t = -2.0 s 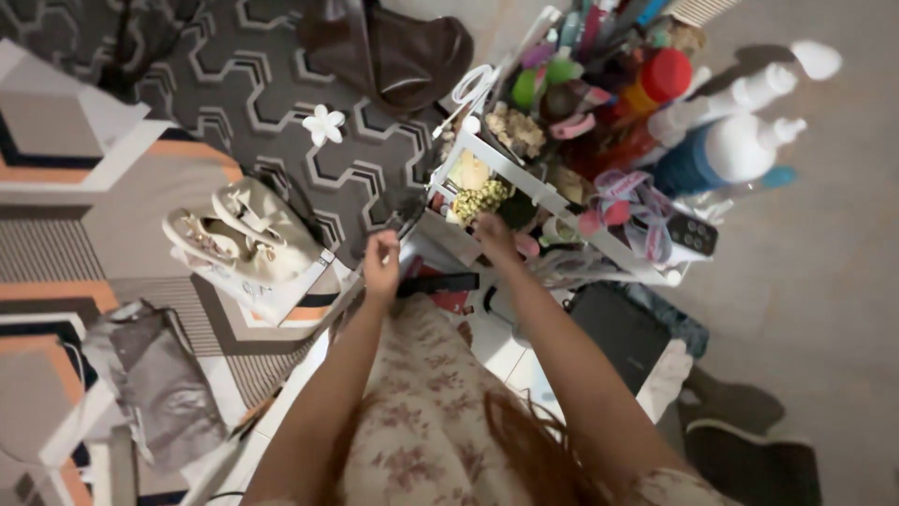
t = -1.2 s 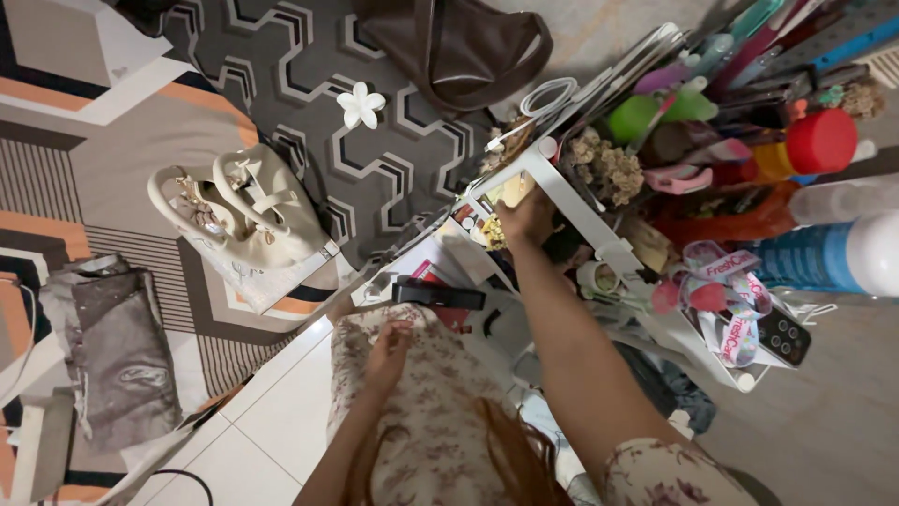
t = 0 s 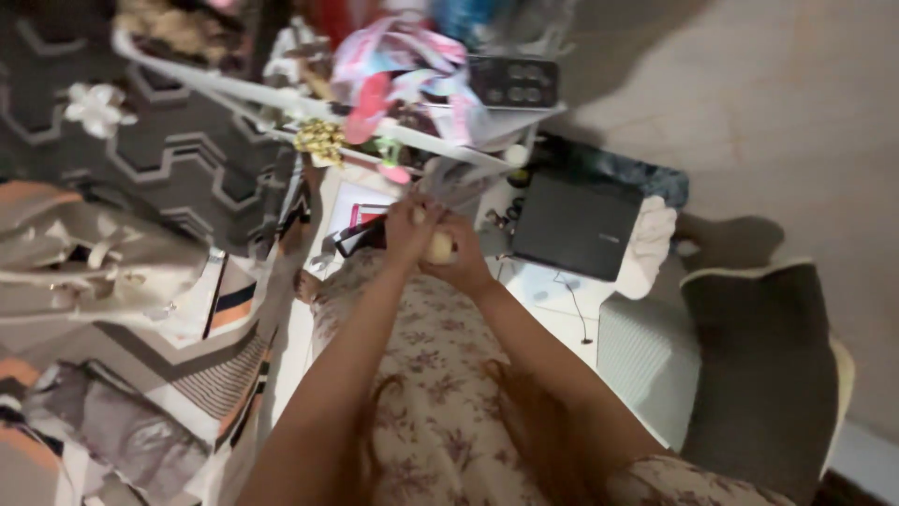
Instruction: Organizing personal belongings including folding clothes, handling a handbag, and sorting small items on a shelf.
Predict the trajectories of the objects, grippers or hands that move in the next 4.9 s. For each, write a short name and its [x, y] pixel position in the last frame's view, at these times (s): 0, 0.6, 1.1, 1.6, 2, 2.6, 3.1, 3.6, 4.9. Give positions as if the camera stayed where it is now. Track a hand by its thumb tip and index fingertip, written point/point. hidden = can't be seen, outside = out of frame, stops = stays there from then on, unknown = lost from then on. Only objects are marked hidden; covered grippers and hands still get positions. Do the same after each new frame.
beige computer mouse: [437, 245] [554, 213] [557, 219] [575, 207] [562, 222] stops
gold beaded ornament with red center: [319, 139] [319, 139] [319, 139] [319, 139] [319, 139] [319, 139] [372, 126] [299, 179] [285, 212]
left hand: [428, 200]/[424, 200] [533, 192]/[541, 192] [521, 218]/[522, 226] [537, 204]/[543, 210] [453, 222]/[464, 223] [301, 217]/[319, 206] [250, 251]/[263, 241] [309, 200]/[289, 175] [265, 208]/[269, 196]
right hand: [417, 262]/[438, 226] [541, 225]/[574, 215] [546, 223]/[571, 225] [562, 221]/[563, 218] [512, 230]/[503, 226] [360, 151]/[361, 131] [386, 97]/[398, 87] [314, 193]/[321, 182] [286, 223]/[282, 201]

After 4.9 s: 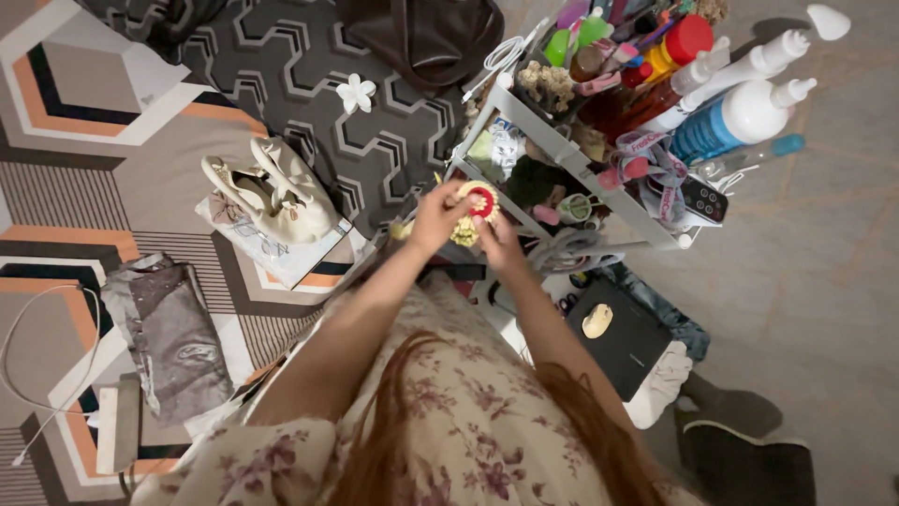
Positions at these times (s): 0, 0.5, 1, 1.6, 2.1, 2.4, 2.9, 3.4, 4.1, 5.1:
gold beaded ornament with red center: [472, 214] [471, 235] [475, 192] [476, 191] [483, 180] [472, 176] stops
small white printed packet: [503, 142] [503, 142] hidden hidden hidden hidden hidden [507, 221] [622, 171] hidden
small pale green bottle: [480, 148] [480, 148] hidden hidden hidden hidden hidden [464, 214] [489, 179] [524, 222]
left hand: [476, 204]/[474, 198] [466, 242]/[472, 248] [472, 203]/[475, 204] [458, 224]/[453, 214] [463, 230]/[463, 218] [483, 210]/[474, 180] [467, 227]/[457, 215] [494, 224]/[491, 227] [519, 192]/[519, 184] [534, 240]/[530, 224]
right hand: [476, 220]/[473, 206] [496, 215]/[489, 210] [502, 168]/[493, 168] [500, 190]/[503, 187] [493, 195]/[503, 185] [499, 200]/[509, 187] [508, 182]/[516, 170] [528, 238]/[529, 224] [632, 177]/[651, 162] [553, 227]/[547, 205]

